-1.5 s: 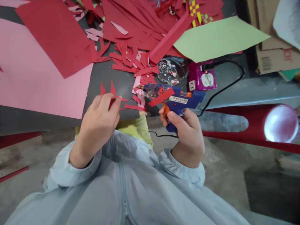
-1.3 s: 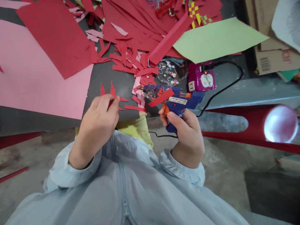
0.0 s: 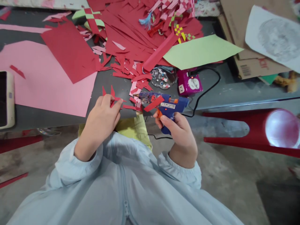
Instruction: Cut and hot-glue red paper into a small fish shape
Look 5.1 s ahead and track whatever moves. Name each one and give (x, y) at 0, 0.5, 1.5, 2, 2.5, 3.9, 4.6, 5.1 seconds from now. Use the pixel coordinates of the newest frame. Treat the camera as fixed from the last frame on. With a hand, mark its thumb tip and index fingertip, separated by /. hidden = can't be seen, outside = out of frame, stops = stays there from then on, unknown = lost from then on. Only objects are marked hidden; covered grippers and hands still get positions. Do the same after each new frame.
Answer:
blue hot glue gun: (167, 107) (166, 108) (165, 111) (154, 113) (145, 114) (155, 110) (164, 106) (163, 107)
left hand: (116, 110)/(120, 100) (115, 109)/(120, 100) (123, 107)/(117, 106) (113, 102)/(112, 105) (111, 102)/(111, 105) (111, 102)/(112, 106) (116, 114)/(118, 110) (117, 113)/(118, 112)
right hand: (159, 116)/(155, 119) (158, 117)/(154, 120) (158, 121)/(154, 123) (148, 121)/(146, 125) (140, 122)/(146, 131) (147, 118)/(148, 126) (157, 115)/(152, 119) (156, 115)/(152, 120)

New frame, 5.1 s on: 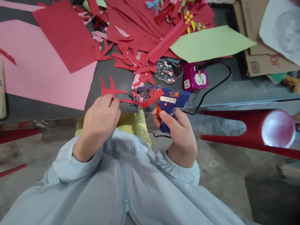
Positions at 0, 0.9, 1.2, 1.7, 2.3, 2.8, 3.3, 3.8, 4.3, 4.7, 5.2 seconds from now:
blue hot glue gun: (167, 102) (166, 103) (165, 103) (172, 102) (174, 103) (175, 103) (176, 105) (174, 106) (176, 105) (178, 102) (169, 97)
red paper fish: (110, 92) (110, 92) (110, 92) (110, 92) (112, 92) (111, 92) (107, 101) (104, 104) (102, 107) (122, 111) (132, 123)
left hand: (117, 107)/(118, 106) (114, 109)/(118, 102) (114, 110)/(119, 102) (115, 110)/(118, 102) (117, 110)/(121, 96) (117, 115)/(122, 106) (109, 118)/(112, 112) (106, 116)/(109, 113) (102, 118)/(105, 115) (112, 119)/(115, 120) (128, 119)/(124, 121)
right hand: (159, 111)/(154, 115) (157, 113)/(154, 117) (156, 113)/(152, 117) (162, 111)/(157, 116) (163, 111)/(158, 116) (165, 112)/(159, 117) (166, 114)/(160, 117) (163, 116)/(164, 123) (157, 118)/(155, 114) (157, 112)/(154, 112) (144, 119)/(144, 105)

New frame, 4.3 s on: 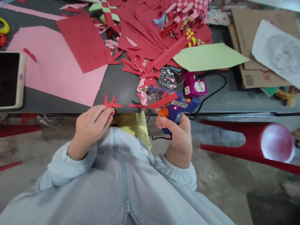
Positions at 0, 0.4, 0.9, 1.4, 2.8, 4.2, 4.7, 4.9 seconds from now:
blue hot glue gun: (178, 106) (179, 102) (172, 97) (167, 99) (157, 103) (174, 97) (181, 96) (184, 97)
red paper fish: (110, 104) (129, 108) (137, 119) (137, 121) (131, 125) (142, 117) (128, 98) (121, 98)
left hand: (108, 114)/(111, 111) (119, 114)/(122, 115) (135, 114)/(130, 117) (126, 101)/(119, 104) (135, 117)/(132, 115) (133, 130)/(131, 124) (118, 106)/(124, 104) (110, 102)/(118, 99)
right hand: (159, 117)/(158, 114) (160, 111)/(157, 111) (149, 115)/(149, 104) (142, 116)/(146, 105) (134, 121)/(140, 114) (148, 113)/(153, 105) (157, 107)/(157, 102) (164, 106)/(161, 107)

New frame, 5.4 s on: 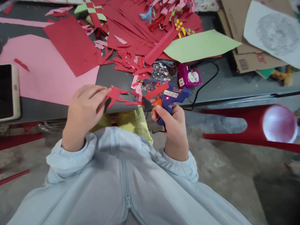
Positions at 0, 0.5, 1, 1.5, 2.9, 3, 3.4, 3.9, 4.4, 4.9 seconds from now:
blue hot glue gun: (170, 96) (169, 98) (171, 96) (169, 95) (174, 78) (175, 79) (168, 83) (161, 86) (155, 83) (148, 84)
red paper fish: (115, 94) (124, 94) (123, 94) (116, 93) (119, 98) (120, 97) (116, 98) (109, 100) (112, 99) (112, 100)
left hand: (103, 99)/(112, 90) (127, 96)/(122, 93) (128, 96)/(124, 94) (115, 94)/(120, 85) (106, 117)/(123, 99) (113, 124)/(125, 99) (130, 112)/(125, 102) (127, 104)/(121, 105) (128, 107)/(123, 112) (129, 109)/(125, 115)
right hand: (155, 106)/(152, 105) (155, 108)/(152, 108) (156, 108)/(155, 107) (151, 108)/(151, 104) (139, 94)/(146, 91) (139, 94)/(147, 91) (134, 98)/(142, 91) (130, 104)/(139, 95) (131, 106)/(136, 95) (130, 109)/(133, 98)

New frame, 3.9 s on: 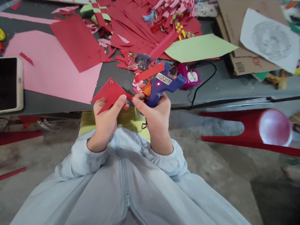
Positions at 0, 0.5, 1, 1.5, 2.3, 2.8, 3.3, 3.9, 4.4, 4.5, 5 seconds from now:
blue hot glue gun: (161, 81) (156, 79) (149, 80) (153, 79) (155, 79) (149, 80) (148, 80) (154, 79) (155, 78) (156, 78) (153, 78)
red paper fish: (112, 92) (114, 93) (115, 94) (118, 95) (114, 92) (116, 91) (120, 91) (122, 90) stops
left hand: (129, 97)/(123, 99) (130, 101)/(125, 107) (131, 104)/(126, 108) (129, 103)/(127, 109) (132, 103)/(127, 106) (129, 106)/(127, 107) (131, 108)/(129, 107) (133, 106)/(133, 107) (137, 106)/(136, 106) (138, 106)/(136, 106) (138, 106)/(132, 108)
right hand: (132, 98)/(140, 91) (133, 101)/(138, 90) (132, 104)/(134, 93) (132, 103)/(135, 91) (130, 99)/(136, 90) (127, 106)/(131, 90) (128, 107)/(130, 91) (133, 106)/(135, 90) (134, 107)/(134, 92) (133, 106)/(134, 91) (131, 106)/(134, 90)

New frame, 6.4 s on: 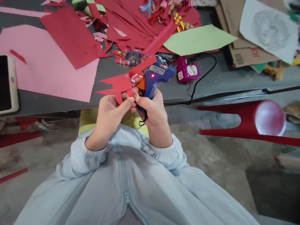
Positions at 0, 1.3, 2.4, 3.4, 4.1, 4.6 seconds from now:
blue hot glue gun: (156, 72) (154, 69) (151, 70) (153, 70) (159, 70) (147, 72)
red paper fish: (121, 84) (121, 85) (120, 87) (120, 85) (117, 83) (98, 84)
left hand: (138, 98)/(132, 103) (135, 98)/(134, 102) (137, 98)/(132, 102) (136, 99)/(130, 105) (134, 96)/(127, 101) (114, 97)/(110, 100)
right hand: (130, 97)/(134, 85) (129, 96)/(132, 85) (127, 97)/(133, 84) (128, 97)/(133, 85) (133, 94)/(138, 83) (121, 98)/(131, 85)

